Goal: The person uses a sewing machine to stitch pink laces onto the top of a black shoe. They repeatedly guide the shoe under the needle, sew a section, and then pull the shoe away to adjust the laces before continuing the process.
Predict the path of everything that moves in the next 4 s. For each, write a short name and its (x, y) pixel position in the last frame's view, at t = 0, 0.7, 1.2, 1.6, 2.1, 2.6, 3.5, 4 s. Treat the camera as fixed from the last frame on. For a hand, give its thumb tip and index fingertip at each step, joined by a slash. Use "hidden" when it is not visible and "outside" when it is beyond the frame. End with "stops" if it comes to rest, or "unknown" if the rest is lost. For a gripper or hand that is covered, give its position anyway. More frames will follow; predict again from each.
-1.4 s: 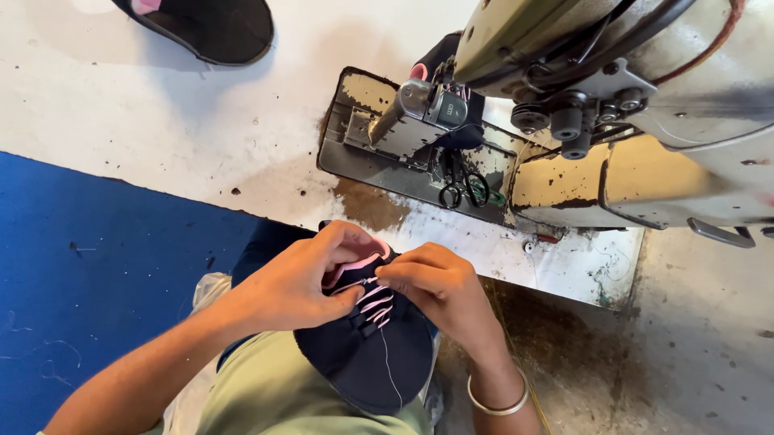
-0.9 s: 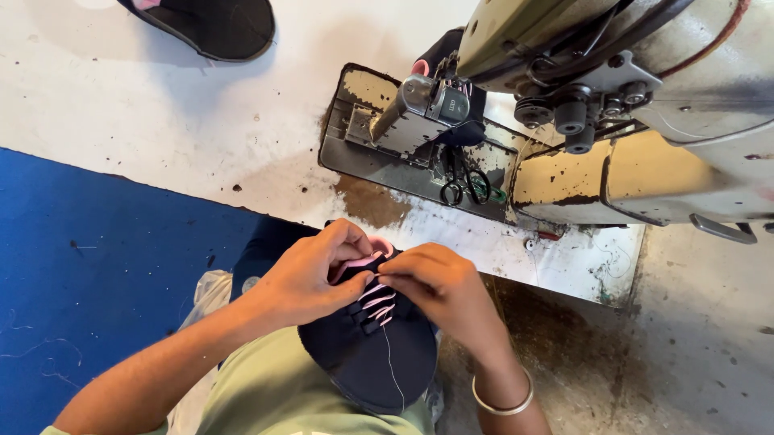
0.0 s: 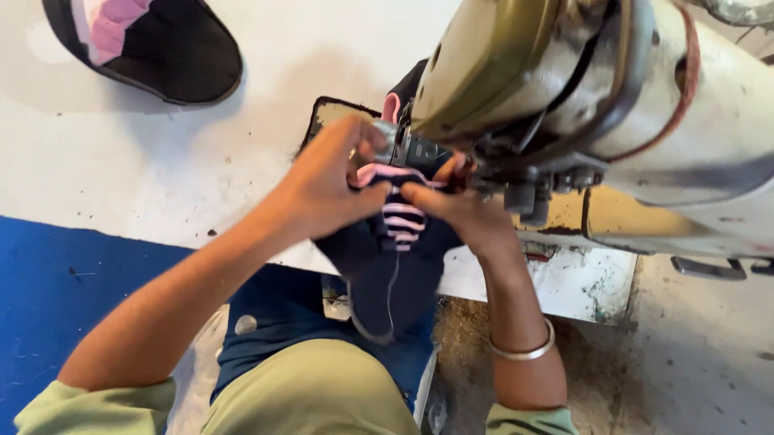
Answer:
black shoe upper with pink laces and loose white thread: (391, 239) (397, 200) (391, 215) (389, 212) (389, 207) stops
black shoe upper with pink lining and laces: (405, 97) (405, 97) (405, 97) (390, 63) (360, 75) (375, 72) (379, 70) (382, 80)
left hand: (381, 193)/(374, 146) (397, 120)/(391, 99) (391, 133)/(387, 119) (391, 130)/(389, 121) (383, 132)/(387, 121) (383, 130)/(384, 126) (383, 121)/(381, 117) (387, 95)/(369, 78)
right hand: (412, 196)/(441, 182) (445, 160)/(450, 141) (463, 190)/(468, 172) (465, 189)/(469, 168) (654, 253)/(694, 264) (642, 230)/(691, 245) (637, 242)/(669, 249) (515, 228)/(533, 220)

